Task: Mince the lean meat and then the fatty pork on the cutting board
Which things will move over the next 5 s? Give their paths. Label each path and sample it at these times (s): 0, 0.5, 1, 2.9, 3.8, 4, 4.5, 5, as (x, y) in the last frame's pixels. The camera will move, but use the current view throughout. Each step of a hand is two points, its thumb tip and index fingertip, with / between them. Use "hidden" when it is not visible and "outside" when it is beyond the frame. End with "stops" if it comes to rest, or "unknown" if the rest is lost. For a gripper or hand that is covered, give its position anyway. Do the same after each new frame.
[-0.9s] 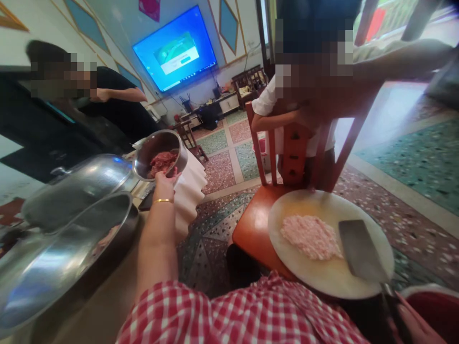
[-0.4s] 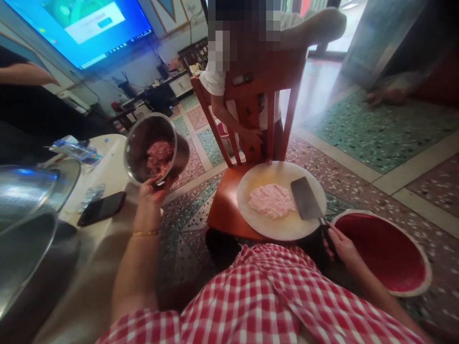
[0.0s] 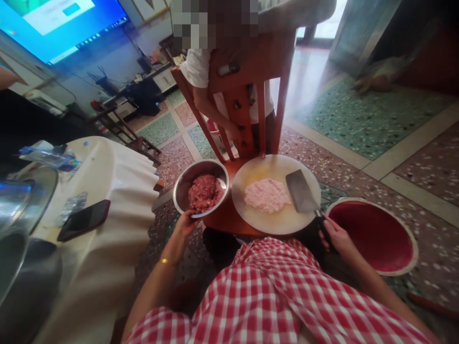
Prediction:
steel bowl of minced lean meat: (202, 189) (209, 220) stops
cleaver with black handle: (303, 195) (302, 195) (301, 196) (283, 207) (248, 209) (220, 218) (216, 206) (218, 213)
heap of pale minced fatty pork: (267, 195) (267, 195) (267, 195) (263, 193) (225, 191) (204, 215) (208, 219) (198, 223)
left hand: (196, 214)/(196, 207) (199, 242)/(201, 237) (188, 228)/(183, 224) (258, 197)/(254, 188) (233, 193)/(220, 184) (202, 209)/(200, 203) (201, 217)/(200, 209) (229, 225)/(221, 210)
right hand: (323, 222)/(322, 214) (324, 221)/(322, 213) (320, 223)/(321, 216) (299, 232)/(297, 225) (266, 232)/(261, 218) (239, 232)/(231, 225) (238, 223)/(233, 215) (239, 223)/(234, 219)

